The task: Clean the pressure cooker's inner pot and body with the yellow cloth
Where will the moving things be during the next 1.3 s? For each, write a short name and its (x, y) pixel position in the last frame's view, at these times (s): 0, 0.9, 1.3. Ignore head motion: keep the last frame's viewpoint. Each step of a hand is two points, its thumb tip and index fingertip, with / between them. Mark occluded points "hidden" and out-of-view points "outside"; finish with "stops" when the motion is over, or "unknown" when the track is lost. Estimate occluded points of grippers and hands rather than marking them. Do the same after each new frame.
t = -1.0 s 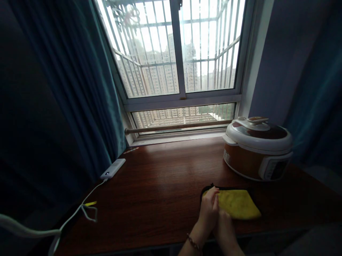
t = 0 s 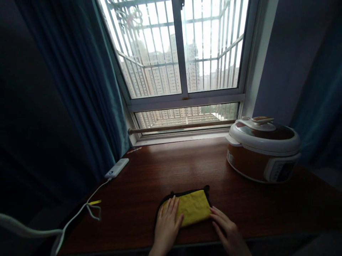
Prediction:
yellow cloth with black edging: (185, 209) (149, 217) (131, 224)
left hand: (181, 215)/(179, 199) (184, 208)/(175, 195) (167, 213)/(161, 199)
right hand: (215, 223)/(209, 214) (235, 210)/(231, 205) (235, 211)/(231, 206)

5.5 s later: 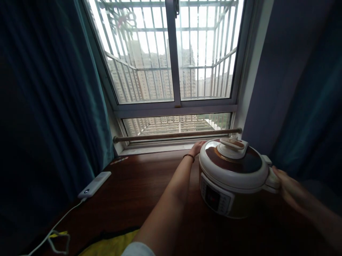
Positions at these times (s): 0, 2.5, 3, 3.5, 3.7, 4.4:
yellow cloth with black edging: (111, 245) (111, 245) (111, 245) (109, 251) (106, 254) (109, 249)
orange and white pressure cooker body: (232, 193) (126, 191) (127, 187) stops
white-rimmed pressure cooker lid: (233, 160) (120, 158) stops
left hand: (210, 143)/(210, 141) (102, 151)/(106, 155) unknown

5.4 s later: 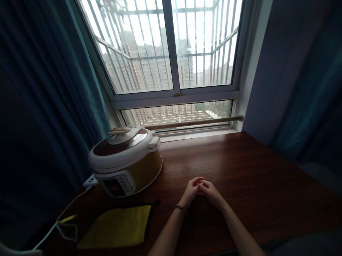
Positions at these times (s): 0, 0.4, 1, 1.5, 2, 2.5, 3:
yellow cloth with black edging: (116, 227) (116, 227) (116, 227) (116, 227) (118, 231) (186, 227) (188, 226)
left hand: (204, 185)/(206, 180) (204, 185)/(206, 180) (203, 185)/(205, 180) (190, 199)/(190, 188) (139, 242)/(138, 231) (196, 245)/(200, 231) (178, 230)/(180, 212)
right hand: (198, 185)/(195, 186) (198, 185)/(195, 185) (198, 185)/(195, 185) (204, 178)/(199, 183) (200, 184)/(198, 186) (180, 213)/(177, 212) (195, 224)/(192, 207)

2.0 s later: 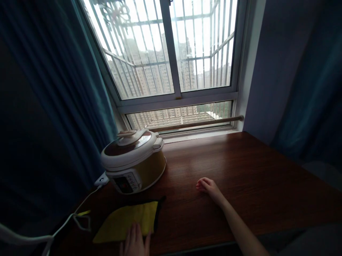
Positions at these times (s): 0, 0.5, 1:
yellow cloth with black edging: (128, 221) (187, 218) (190, 218)
left hand: (147, 232)/(145, 224) (198, 237)/(202, 224) (181, 223)/(183, 207)
right hand: (201, 180)/(199, 183) (183, 206)/(180, 205) (197, 217)/(194, 202)

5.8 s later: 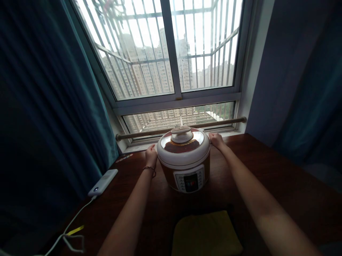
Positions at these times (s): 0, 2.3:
orange and white pressure cooker body: (185, 174) (192, 176)
white-rimmed pressure cooker lid: (183, 144) (190, 144)
right hand: (207, 134)/(209, 137) (220, 131)/(218, 137)

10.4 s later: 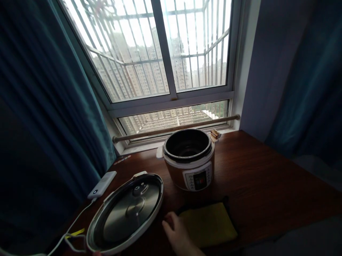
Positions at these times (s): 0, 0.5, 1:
yellow cloth with black edging: (207, 224) (205, 226) (231, 218)
right hand: (165, 219)/(163, 219) (187, 240)/(188, 214) (217, 220)/(208, 209)

